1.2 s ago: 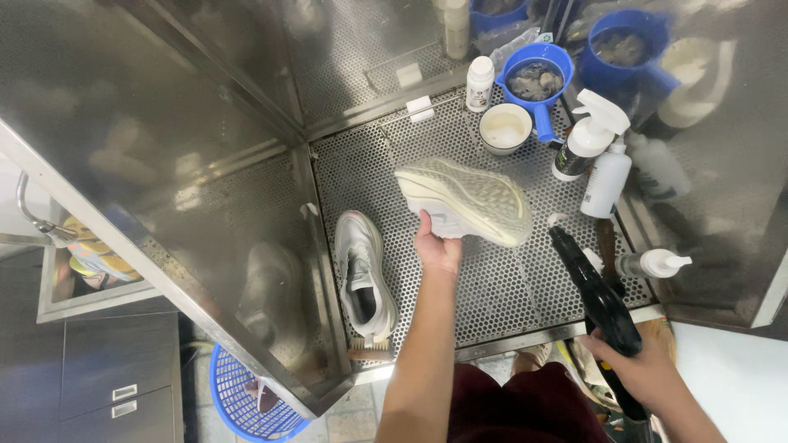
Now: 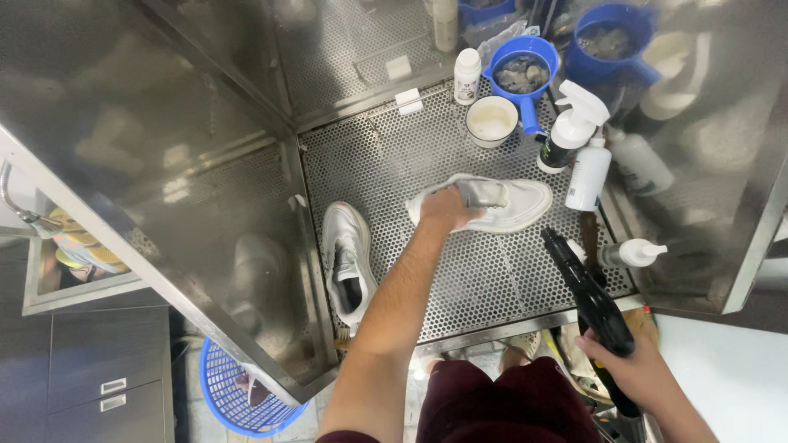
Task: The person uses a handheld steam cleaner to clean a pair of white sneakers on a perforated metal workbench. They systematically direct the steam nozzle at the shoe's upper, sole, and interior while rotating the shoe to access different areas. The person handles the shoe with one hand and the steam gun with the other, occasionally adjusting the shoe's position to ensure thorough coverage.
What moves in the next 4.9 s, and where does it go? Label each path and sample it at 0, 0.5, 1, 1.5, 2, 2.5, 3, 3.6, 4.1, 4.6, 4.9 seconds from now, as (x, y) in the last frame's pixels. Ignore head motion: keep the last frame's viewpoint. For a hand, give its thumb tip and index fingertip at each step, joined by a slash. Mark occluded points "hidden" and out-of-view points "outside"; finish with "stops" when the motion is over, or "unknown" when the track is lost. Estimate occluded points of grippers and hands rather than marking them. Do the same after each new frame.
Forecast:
white sneaker: (483, 204) (427, 245) (426, 247) (453, 254) (459, 253) (456, 254) (456, 257) stops
black steam gun: (597, 308) (573, 301) (477, 293) (510, 271) (524, 265) stops
left hand: (483, 215)/(452, 194) (425, 240)/(432, 241) (411, 244)/(414, 236) (414, 278)/(359, 253) (468, 266)/(460, 252) (473, 274)/(458, 242) (482, 279)/(453, 233) stops
right hand: (582, 342)/(592, 341) (562, 335)/(568, 334) (493, 334)/(505, 328) (511, 297)/(521, 306) (520, 287)/(528, 293) (519, 287)/(527, 292) (519, 288)/(530, 292) (520, 284)/(533, 288) (520, 284)/(536, 288) (521, 285)/(532, 289) (520, 289)/(526, 292)

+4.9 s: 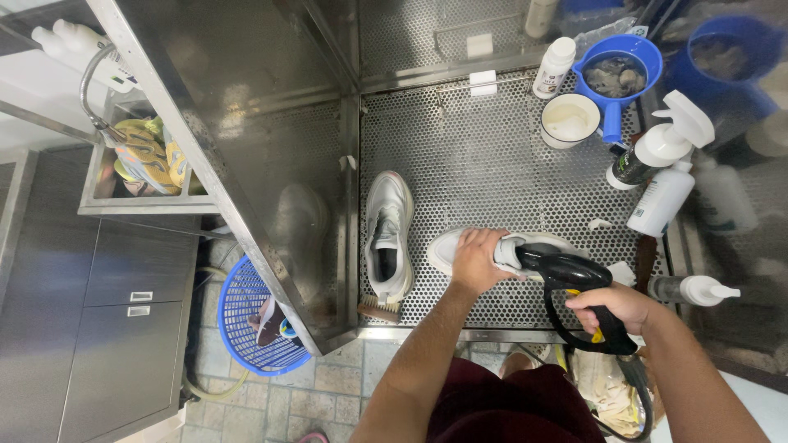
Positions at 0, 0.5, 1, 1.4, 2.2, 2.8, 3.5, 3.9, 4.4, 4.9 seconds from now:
white sneaker: (500, 255) (505, 250) (493, 223) (492, 207) (477, 195) (455, 206) (458, 202) (457, 203) (476, 242) (469, 264)
black steam gun: (575, 273) (613, 305) (635, 325) (604, 318) (599, 315) (593, 317) (595, 330) (606, 330) (593, 240) (565, 209)
left hand: (526, 281)/(506, 232) (505, 274)/(507, 225) (481, 212)/(507, 216) (465, 199)/(497, 197) (476, 183)/(488, 190) (472, 210)/(425, 213) (476, 207)/(432, 210) (474, 207)/(430, 211) (465, 266)/(439, 243) (450, 262)/(478, 244)
right hand: (568, 301)/(574, 306) (606, 344)/(606, 333) (614, 358)/(615, 350) (589, 342)/(592, 339) (583, 341)/(588, 342) (579, 346)/(586, 348) (590, 370)/(604, 372) (598, 368)/(607, 366) (588, 258)/(603, 258) (509, 311)/(512, 272)

